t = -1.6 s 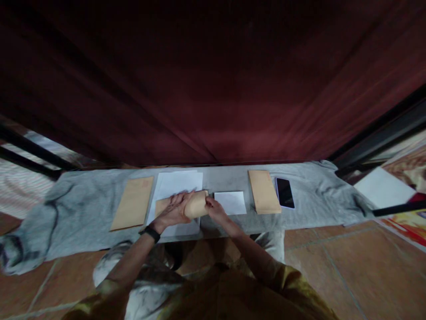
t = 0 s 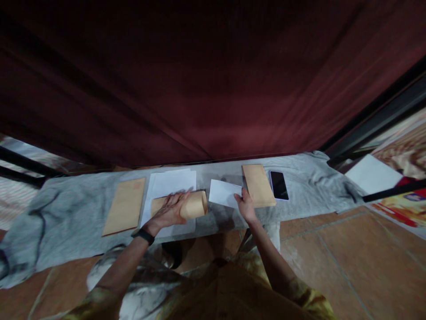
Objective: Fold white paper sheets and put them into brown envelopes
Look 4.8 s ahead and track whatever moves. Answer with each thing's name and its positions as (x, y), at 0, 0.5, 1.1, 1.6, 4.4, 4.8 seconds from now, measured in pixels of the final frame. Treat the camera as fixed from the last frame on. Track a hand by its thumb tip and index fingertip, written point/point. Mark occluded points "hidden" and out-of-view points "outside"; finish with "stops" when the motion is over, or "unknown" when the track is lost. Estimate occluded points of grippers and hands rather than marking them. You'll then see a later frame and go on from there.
brown envelope: (182, 207) (181, 208) (181, 208) (183, 208) (217, 190) (216, 190)
folded white paper: (226, 194) (217, 204) (210, 204) (207, 205) hidden hidden
left hand: (185, 221)/(190, 191) (184, 221)/(190, 192) (185, 222)/(190, 192) (186, 223)/(192, 192) (218, 211)/(214, 209) (216, 212)/(211, 210)
right hand: (236, 195)/(234, 192) (229, 202)/(225, 204) (223, 200)/(220, 202) (209, 204)/(206, 206) (233, 209)/(230, 210) (217, 209)/(214, 198)

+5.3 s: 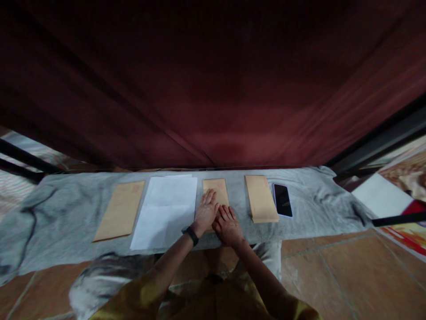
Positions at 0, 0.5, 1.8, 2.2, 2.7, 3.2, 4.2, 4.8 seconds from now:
left hand: (217, 205)/(216, 194) (211, 208)/(209, 196) (212, 231)/(217, 224) (219, 245)/(223, 229) (217, 246)/(221, 228) (217, 246)/(217, 228) (218, 246)/(218, 227) (212, 242)/(218, 225)
right hand: (214, 224)/(213, 211) (214, 224)/(213, 211) (229, 225)/(227, 223) (225, 231)/(221, 224) (222, 241)/(221, 226) (226, 241)/(225, 226) (230, 237)/(228, 224) (220, 240)/(219, 226)

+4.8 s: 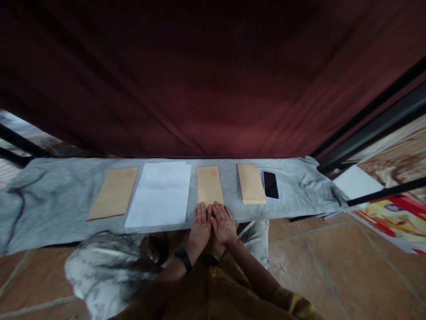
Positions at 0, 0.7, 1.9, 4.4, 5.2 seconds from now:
left hand: (205, 221)/(210, 207) (206, 221)/(211, 207) (203, 206)/(201, 198) (208, 202)/(203, 203) (206, 203)/(202, 202)
right hand: (212, 218)/(211, 207) (219, 217)/(219, 207) (217, 217)/(215, 206) (243, 218)/(231, 233) (213, 220)/(211, 206)

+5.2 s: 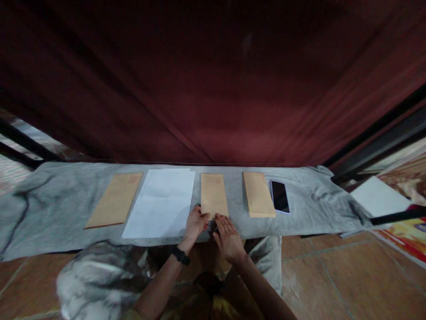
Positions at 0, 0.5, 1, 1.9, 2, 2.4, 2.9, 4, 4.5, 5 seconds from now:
left hand: (209, 214)/(205, 212) (205, 220)/(207, 215) (213, 234)/(216, 221) (213, 237)/(213, 221) (212, 234)/(211, 221) (205, 220)/(206, 213) (214, 215)/(207, 215) (213, 203)/(214, 204) (222, 214)/(219, 213) (215, 211)/(212, 209)
right hand: (216, 234)/(215, 218) (222, 232)/(219, 217) (224, 231)/(220, 219) (224, 232)/(221, 219) (223, 231)/(221, 218) (222, 231)/(218, 218) (223, 229)/(218, 219) (226, 210)/(221, 200) (226, 206)/(224, 206) unknown

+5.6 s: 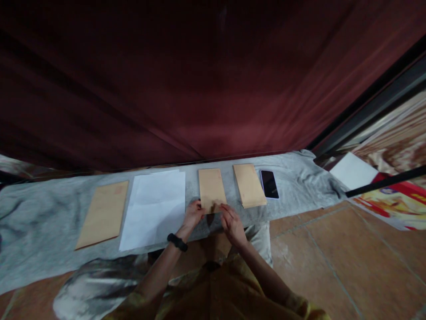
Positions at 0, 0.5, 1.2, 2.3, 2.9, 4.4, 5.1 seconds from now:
brown envelope: (212, 190) (212, 190) (212, 189) (212, 190) (212, 191) (212, 188) (208, 182)
left hand: (207, 210)/(205, 207) (204, 211)/(204, 204) (216, 226)/(217, 214) (218, 223)/(220, 213) (211, 228)/(212, 214) (207, 221)/(208, 208) (212, 208)/(211, 205)
right hand: (223, 218)/(219, 209) (216, 224)/(213, 211) (214, 209)/(211, 198) (217, 203)/(216, 192) (218, 226)/(215, 212) (224, 203)/(222, 200) (215, 216)/(210, 206)

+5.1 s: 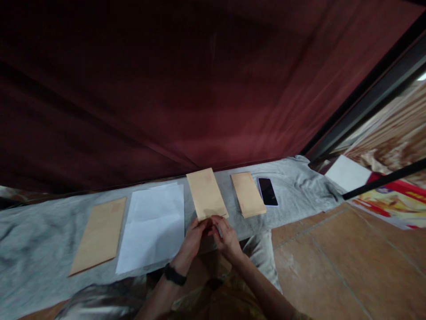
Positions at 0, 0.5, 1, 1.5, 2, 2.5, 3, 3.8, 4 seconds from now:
brown envelope: (207, 194) (211, 202) (211, 203) (212, 202) (211, 202) (212, 203) (217, 196) (224, 199) (243, 191)
right hand: (216, 229)/(210, 218) (218, 239)/(213, 225) (221, 237)/(216, 224) (223, 237)/(217, 224) (223, 238)/(218, 223) (221, 236)/(215, 223) (231, 218)/(225, 216) (241, 217)/(241, 219) (259, 210)/(260, 210)

